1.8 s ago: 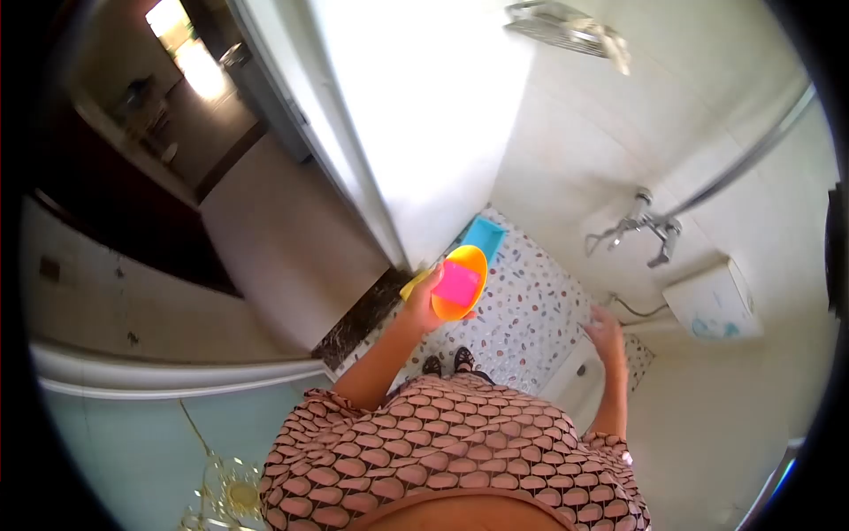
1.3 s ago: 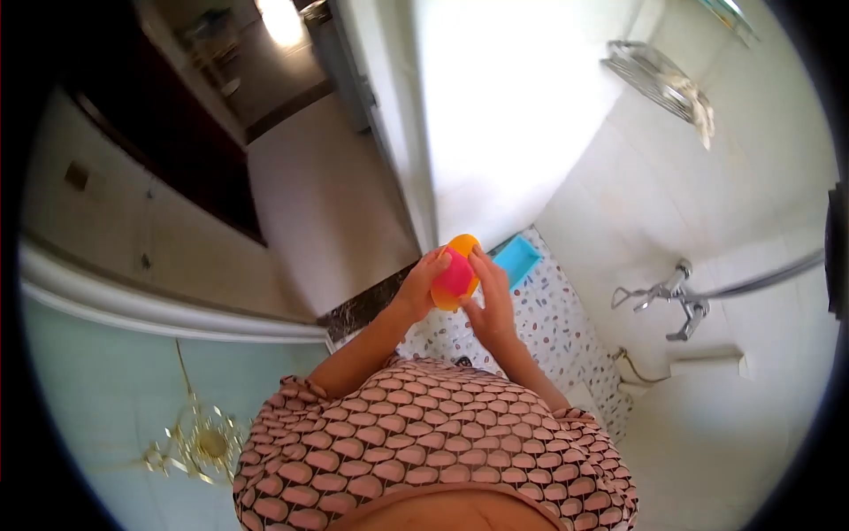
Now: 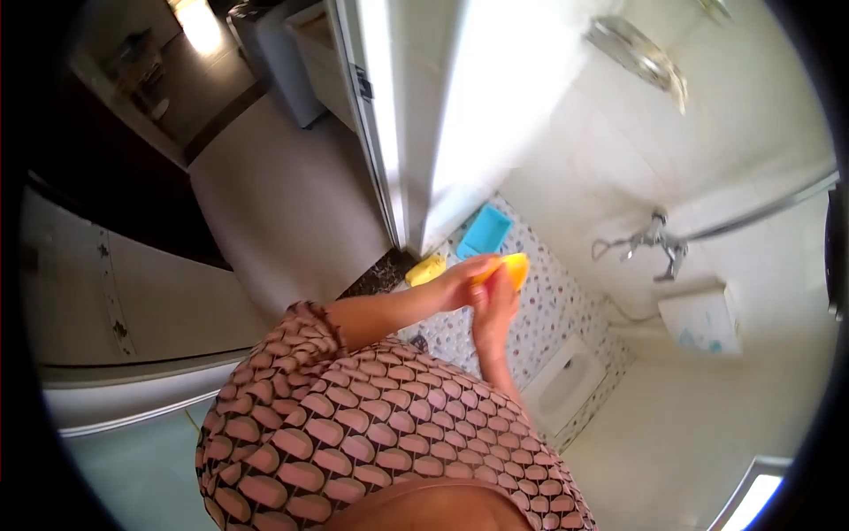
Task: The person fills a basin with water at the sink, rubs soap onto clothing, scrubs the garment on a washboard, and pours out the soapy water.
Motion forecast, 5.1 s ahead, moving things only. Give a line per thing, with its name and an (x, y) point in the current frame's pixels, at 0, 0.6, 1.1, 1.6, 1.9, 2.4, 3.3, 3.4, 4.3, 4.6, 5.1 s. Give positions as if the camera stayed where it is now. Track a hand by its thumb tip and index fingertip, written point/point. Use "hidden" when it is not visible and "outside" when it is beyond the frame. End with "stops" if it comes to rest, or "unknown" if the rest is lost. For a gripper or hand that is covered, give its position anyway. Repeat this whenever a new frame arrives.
orange oval soap dish: (507, 272) (242, 177) (268, 65) (378, 67) (421, 95) (410, 82) stops
pink soap bar: hidden (240, 176) (267, 65) (377, 65) (420, 93) (407, 80) stops
beige garment: hidden (373, 39) (373, 39) (373, 39) (373, 39) (373, 39) (379, 52) (379, 42) (393, 52) (394, 52) (400, 70)
left hand: (489, 262)/(509, 264) (222, 169)/(246, 165) (259, 64)/(274, 61) (368, 44)/(387, 61) (364, 49)/(373, 62) (340, 16)/(347, 21) (388, 43)/(397, 36) (389, 45)/(399, 38) (389, 49)/(397, 42) (394, 44)/(396, 43) (386, 64)/(394, 57)
right hand: (474, 288)/(499, 267) (271, 158)/(280, 150) (271, 49)/(284, 52) (391, 66)/(405, 71) (430, 95)/(443, 95) (428, 82)/(438, 78) (395, 46)/(395, 48) (386, 24)/(387, 27) (383, 47)/(391, 46) (391, 29)/(400, 35) (386, 67)/(398, 58)

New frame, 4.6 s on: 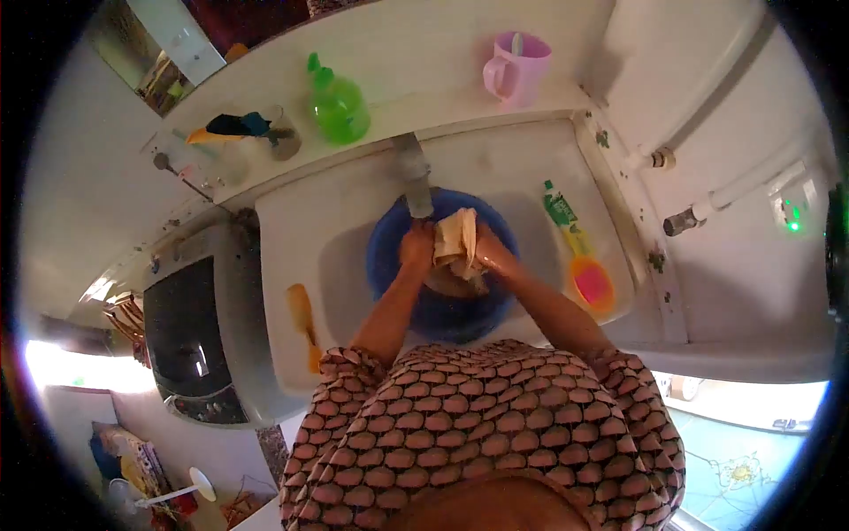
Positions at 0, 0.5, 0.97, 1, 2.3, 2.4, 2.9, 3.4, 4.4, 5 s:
beige garment: (455, 248) (453, 249) (460, 261) (460, 262) (448, 265) (447, 266) (440, 265) (445, 271) (448, 261) (452, 267)
left hand: (435, 237)/(427, 232) (443, 262)/(435, 246) (495, 260)/(490, 247) (494, 260)/(489, 248) (449, 276)/(452, 255) (443, 279)/(450, 261) (441, 255)/(434, 246) (475, 263)/(473, 253) (439, 275)/(434, 258) (429, 252)/(431, 255)
right hand: (456, 239)/(459, 230) (450, 266)/(447, 243) (465, 256)/(478, 242) (468, 255)/(481, 242) (428, 174)/(420, 176) (432, 159)/(422, 161) (448, 283)/(449, 265) (473, 227)/(455, 241) (450, 288)/(443, 261) (426, 157)/(418, 164)

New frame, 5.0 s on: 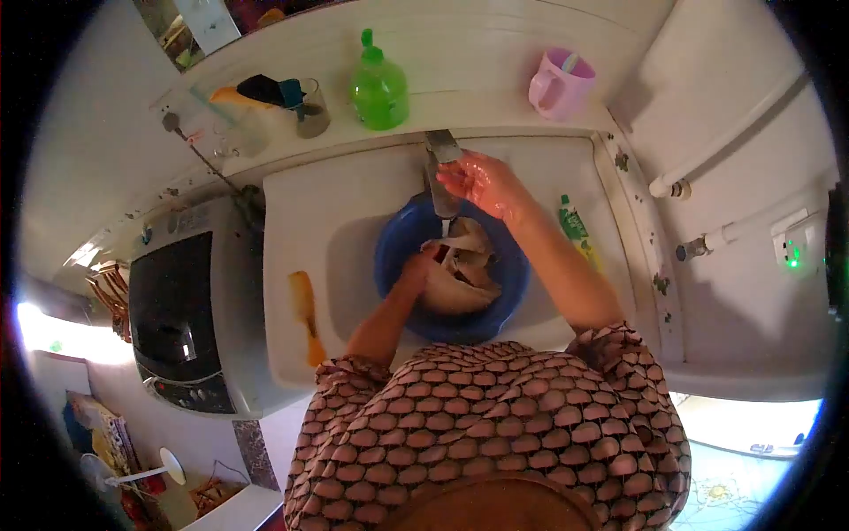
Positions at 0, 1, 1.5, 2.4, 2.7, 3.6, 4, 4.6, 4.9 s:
beige garment: (459, 269) (457, 282) (459, 252) (433, 251) (446, 256) (461, 271) (454, 268) (454, 261) (461, 270)
left hand: (439, 252)/(439, 256) (449, 282)/(444, 280) (464, 273)/(464, 262) (433, 258)/(430, 230) (433, 262)/(435, 229) (431, 279)/(409, 244) (444, 272)/(440, 256) (517, 274)/(508, 260) (447, 246)/(442, 248)
right hand: (466, 157)/(453, 162) (450, 197)/(450, 158) (471, 266)/(486, 226) (454, 301)/(449, 270) (470, 278)/(463, 261) (477, 271)/(468, 255) (484, 241)/(481, 229) (454, 267)/(451, 254) (471, 250)/(469, 246)

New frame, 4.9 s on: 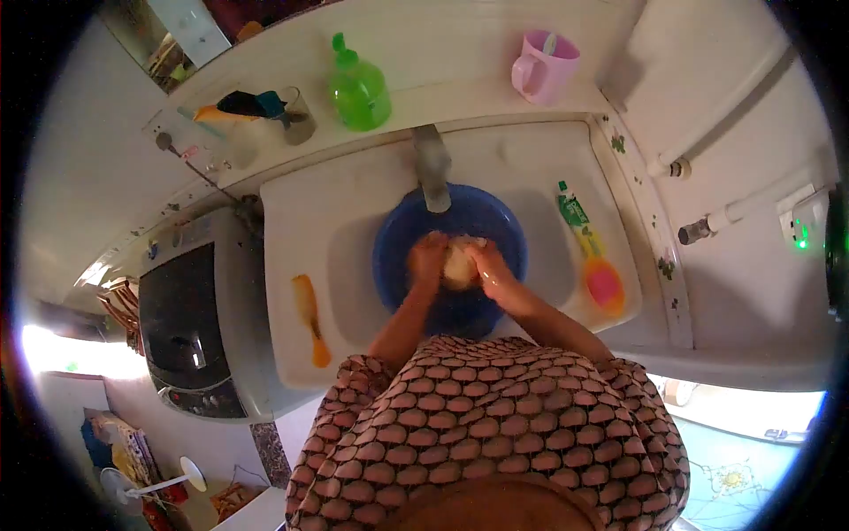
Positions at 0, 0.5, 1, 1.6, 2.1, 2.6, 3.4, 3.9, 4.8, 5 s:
beige garment: (459, 264) (452, 258) (474, 259) (459, 254) (456, 267) (461, 284) (455, 277) (455, 249) (470, 269) (469, 266)
left hand: (444, 241)/(440, 242) (446, 261)/(440, 250) (523, 277)/(519, 262) (423, 225)/(423, 224) (436, 262)/(435, 246) (446, 294)/(451, 281) (433, 286)/(436, 273) (426, 261)/(436, 238) (460, 288)/(457, 279) (461, 286)/(460, 271)
right hand: (467, 243)/(466, 240) (468, 281)/(461, 264) (467, 257)/(462, 249) (486, 256)/(490, 247) (521, 269)/(514, 235) outside outside (555, 316)/(556, 298) (603, 289)/(596, 273) (609, 284)/(603, 266)

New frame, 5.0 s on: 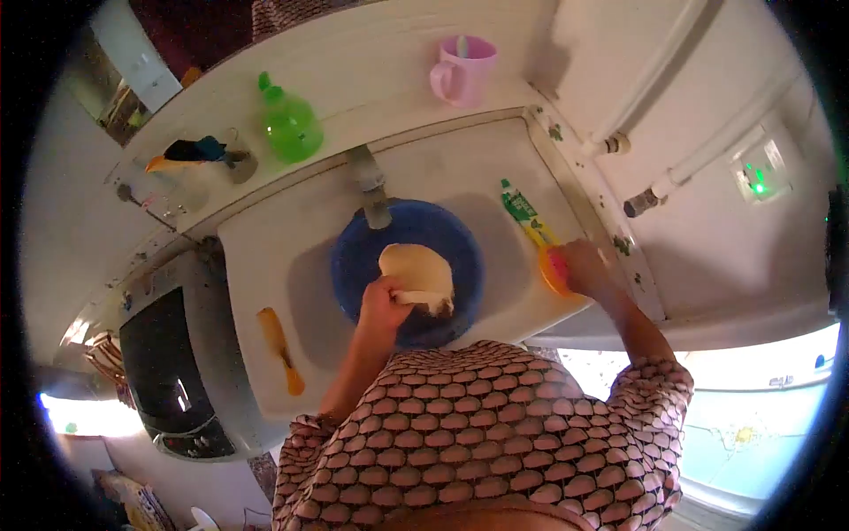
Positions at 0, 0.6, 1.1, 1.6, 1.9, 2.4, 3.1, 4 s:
pink soap bar: (560, 268) (412, 275) (402, 260) (442, 231) (424, 279) (451, 280) (432, 215) (401, 275)
beige garment: (418, 276) (400, 258) (389, 261) (400, 264) (386, 261) (407, 257) (414, 279) (403, 257)
left hand: (413, 297)/(410, 283) (393, 264)/(413, 259) (386, 271)/(406, 258) (375, 266)/(397, 250) (361, 253)/(382, 241) (402, 275)/(399, 239) (389, 255)/(410, 248) (386, 246)/(400, 234)
right hand: (564, 271)/(555, 255) (397, 299)/(395, 276) (387, 267)/(389, 250) (418, 239)/(427, 223) (412, 288)/(412, 262) (439, 265)/(428, 248) (413, 231)/(414, 209) (393, 282)/(392, 273)

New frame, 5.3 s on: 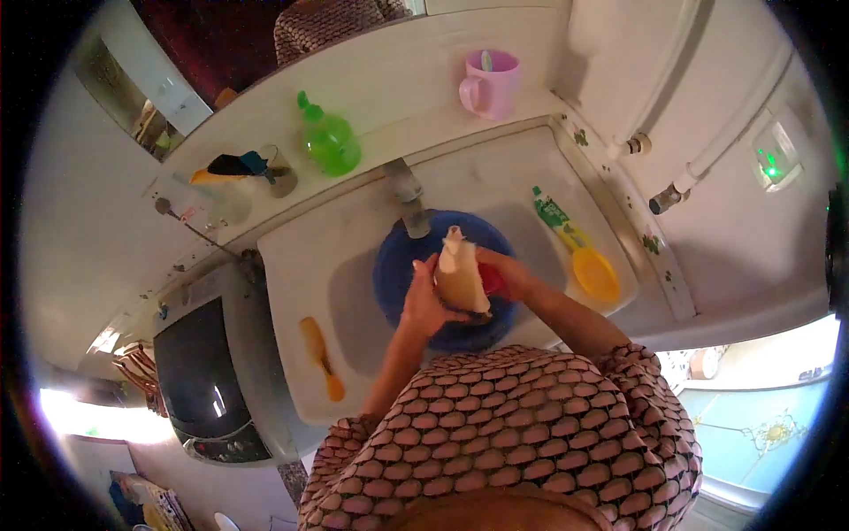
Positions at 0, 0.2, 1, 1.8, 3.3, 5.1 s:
pink soap bar: (491, 279) (444, 295) (421, 264) (438, 241) (448, 269) hidden
beige garment: (459, 273) (456, 261) (471, 272) (461, 298) (427, 281) (444, 277)
left hand: (426, 261)/(436, 254) (410, 262)/(448, 254) (431, 266)/(450, 256) (442, 276)/(462, 265) (427, 267)/(437, 253) (414, 262)/(429, 248)
right hand: (474, 253)/(454, 257) (442, 299)/(438, 284) (419, 271)/(418, 260) (436, 250)/(432, 240) (440, 278)/(438, 264) (569, 258)/(565, 246)

